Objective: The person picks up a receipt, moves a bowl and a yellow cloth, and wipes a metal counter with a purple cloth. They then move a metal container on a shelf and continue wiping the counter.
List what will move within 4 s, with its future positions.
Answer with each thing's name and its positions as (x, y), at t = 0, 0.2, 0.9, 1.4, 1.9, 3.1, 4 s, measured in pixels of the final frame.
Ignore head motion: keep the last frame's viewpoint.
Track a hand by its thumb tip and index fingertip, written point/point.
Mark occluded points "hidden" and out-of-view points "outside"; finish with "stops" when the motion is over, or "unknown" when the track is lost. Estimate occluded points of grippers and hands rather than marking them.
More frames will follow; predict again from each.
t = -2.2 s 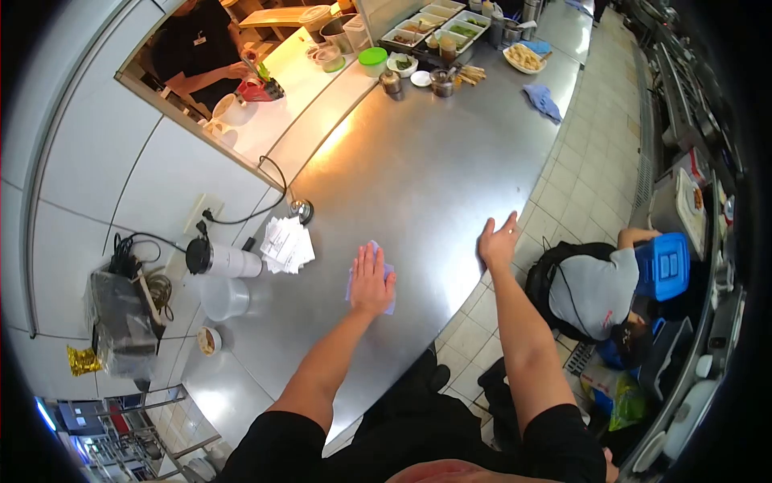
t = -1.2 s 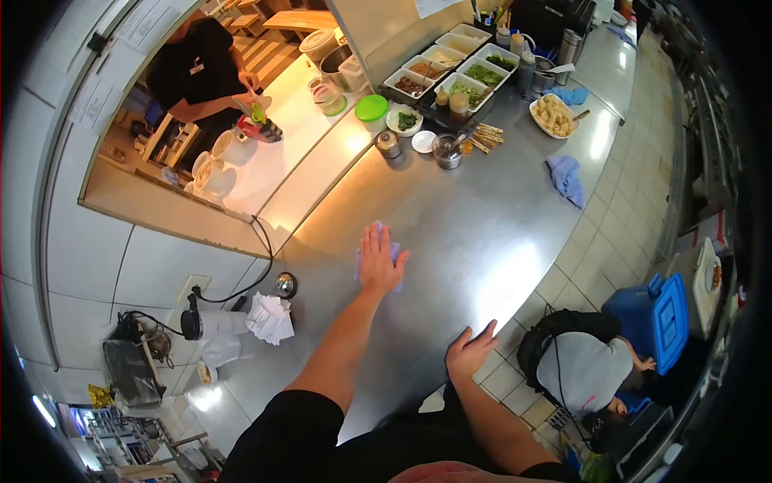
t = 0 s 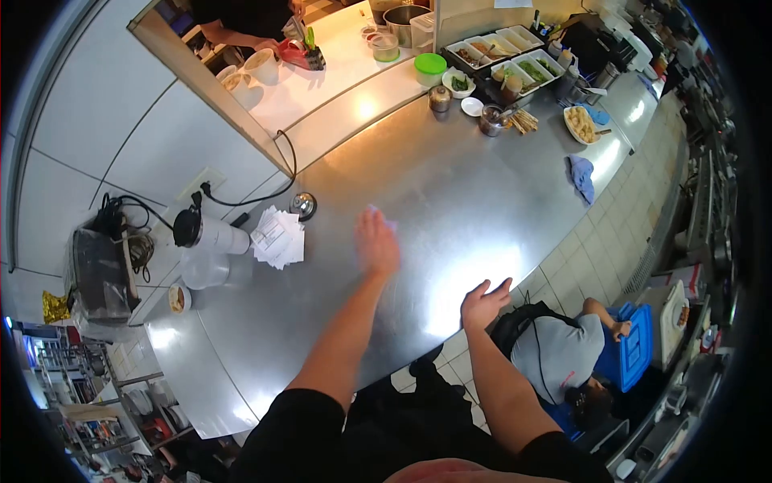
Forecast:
purple cloth: (379, 238) (325, 294) (306, 378) (369, 352) (438, 332) (376, 370) (387, 364)
left hand: (391, 230)/(376, 212) (332, 281)/(316, 265) (310, 375)/(293, 360) (389, 373)/(389, 341) (443, 348)/(458, 317) (380, 383)/(388, 354) (392, 374)/(399, 348)

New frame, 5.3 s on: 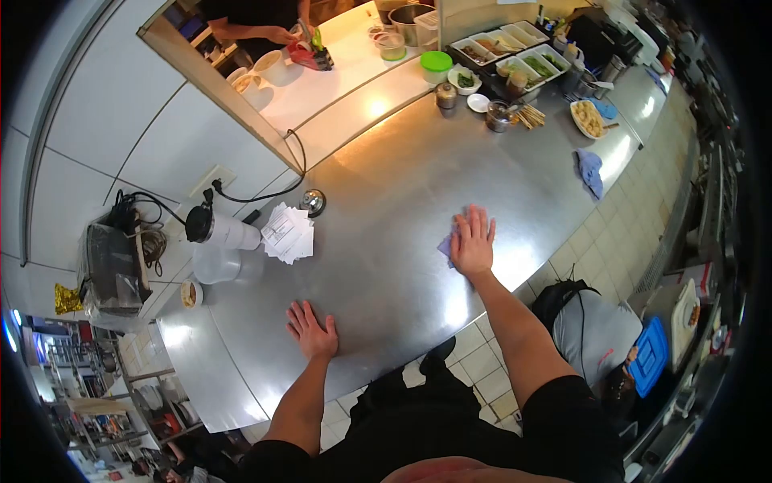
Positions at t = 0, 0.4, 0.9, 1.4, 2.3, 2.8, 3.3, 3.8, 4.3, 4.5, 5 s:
purple cloth: (451, 246) (438, 236) (404, 292) (352, 326) (319, 340) (319, 314) (319, 311) (310, 336) (310, 347) stops
right hand: (457, 235)/(462, 216) (449, 229)/(461, 208) (439, 243)/(437, 258) (399, 301)/(407, 283) (369, 323)/(378, 304) stops

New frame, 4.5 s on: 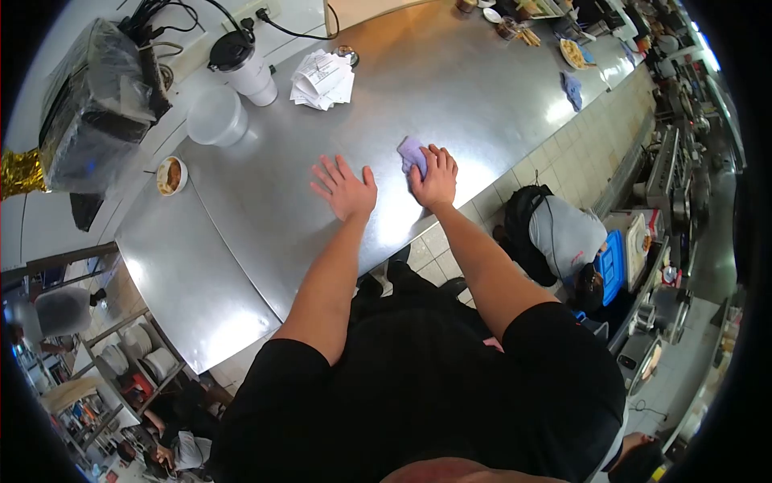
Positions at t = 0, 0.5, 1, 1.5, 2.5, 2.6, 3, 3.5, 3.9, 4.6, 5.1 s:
purple cloth: (413, 155) (412, 157) (418, 159) (405, 158) (399, 155) (399, 155) (358, 185) (372, 230) (361, 240) (243, 345) (306, 259)
left hand: (365, 169)/(335, 157) (322, 182)/(304, 164) (315, 183)/(295, 164) (316, 183)/(296, 163) (316, 184)/(295, 165) (316, 184)/(295, 165) (314, 185)/(293, 168) (279, 276)/(256, 267) (271, 316)/(247, 312) (211, 336)/(199, 337) (211, 335)/(198, 335)
right hand: (415, 169)/(425, 149) (416, 169)/(425, 149) (389, 185)/(385, 158) (358, 193)/(356, 170) (310, 141)/(306, 116) (333, 169)/(326, 143) (374, 201)/(368, 171) (376, 202)/(370, 174) (362, 204)/(364, 172) (281, 290)/(264, 272) (331, 228)/(336, 203)

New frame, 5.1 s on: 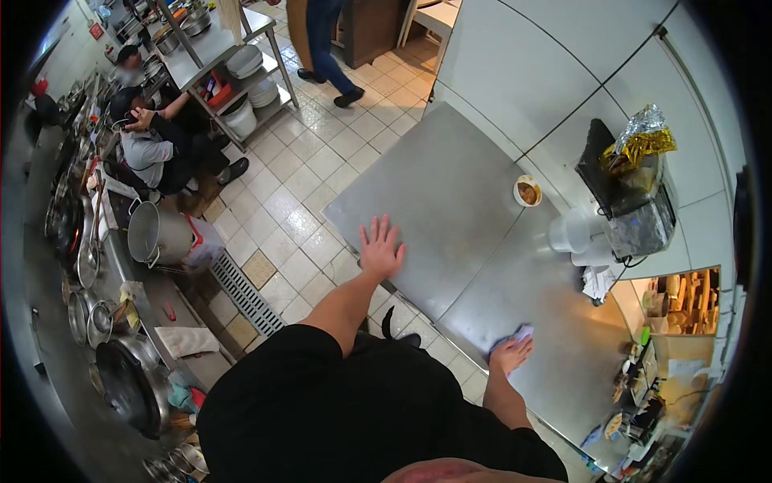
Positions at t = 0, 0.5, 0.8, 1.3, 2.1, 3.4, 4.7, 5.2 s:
purple cloth: (517, 339) (532, 332) (534, 335) (539, 353) (546, 377) (530, 362) (532, 380) (543, 378)
right hand: (515, 339)/(529, 336) (524, 332)/(539, 327) (524, 332)/(539, 328) (521, 346)/(535, 340) (527, 363)/(538, 357) (525, 360)/(534, 352) (525, 361)/(532, 359) (549, 370)/(546, 369)

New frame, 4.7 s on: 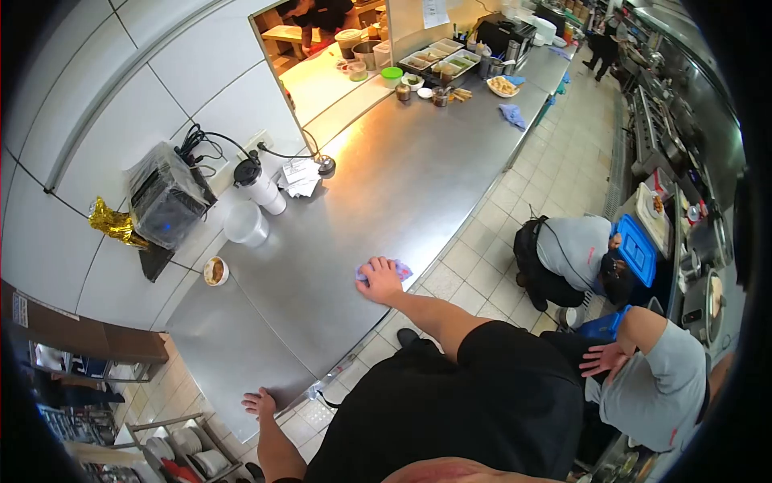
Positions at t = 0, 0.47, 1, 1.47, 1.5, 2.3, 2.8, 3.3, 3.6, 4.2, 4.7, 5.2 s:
purple cloth: (386, 270) (386, 256) (386, 237) (385, 235) (385, 235) (376, 240) (352, 258) stops
left hand: (261, 387)/(244, 394) (269, 391)/(250, 397) (278, 390)/(259, 399) (283, 370)/(263, 398) (283, 371)/(263, 398) (291, 379)/(266, 396) (302, 445)/(298, 452) outside outside outside (283, 469)/(285, 466) outside
right hand: (362, 282)/(363, 271) (378, 246)/(381, 246) (388, 247)/(387, 227) (395, 251)/(389, 228) (396, 250)/(388, 227) (378, 247)/(374, 228) (299, 342)/(282, 323) (256, 430)/(239, 417) (233, 439)/(218, 428) (211, 394)/(203, 383) (323, 384)/(316, 369) (363, 299)/(368, 273)

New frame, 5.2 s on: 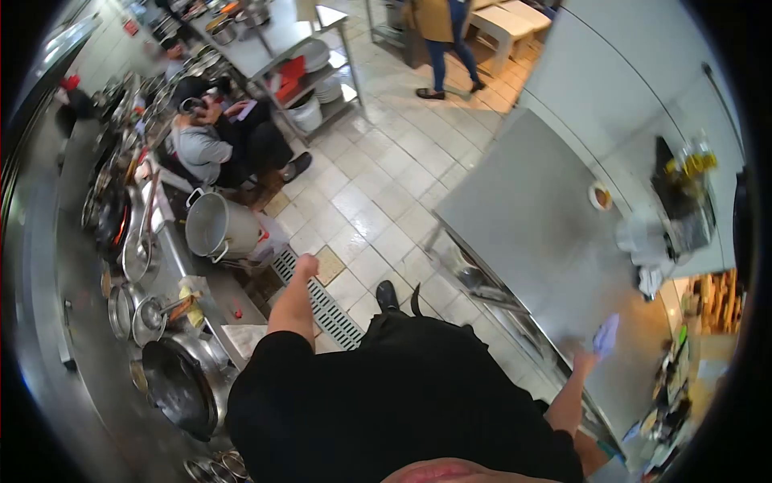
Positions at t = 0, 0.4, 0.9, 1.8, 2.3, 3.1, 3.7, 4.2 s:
purple cloth: (606, 334) (606, 334) (611, 334) (610, 332) (608, 331) (598, 315) (564, 294) (565, 293)
left hand: (316, 273)/(314, 268) (376, 301)/(371, 294) (503, 258)/(476, 238) (508, 253)/(476, 240) (498, 258)/(468, 238) (395, 348)/(384, 354) (387, 299)/(379, 302) (385, 268)/(379, 277)
right hand: (580, 347)/(596, 350) (607, 335)/(622, 333) (608, 338)/(616, 338) (606, 336)/(615, 337) (605, 333)/(615, 335) (596, 313)/(604, 312) (559, 288)/(571, 288) (555, 288)/(571, 282)

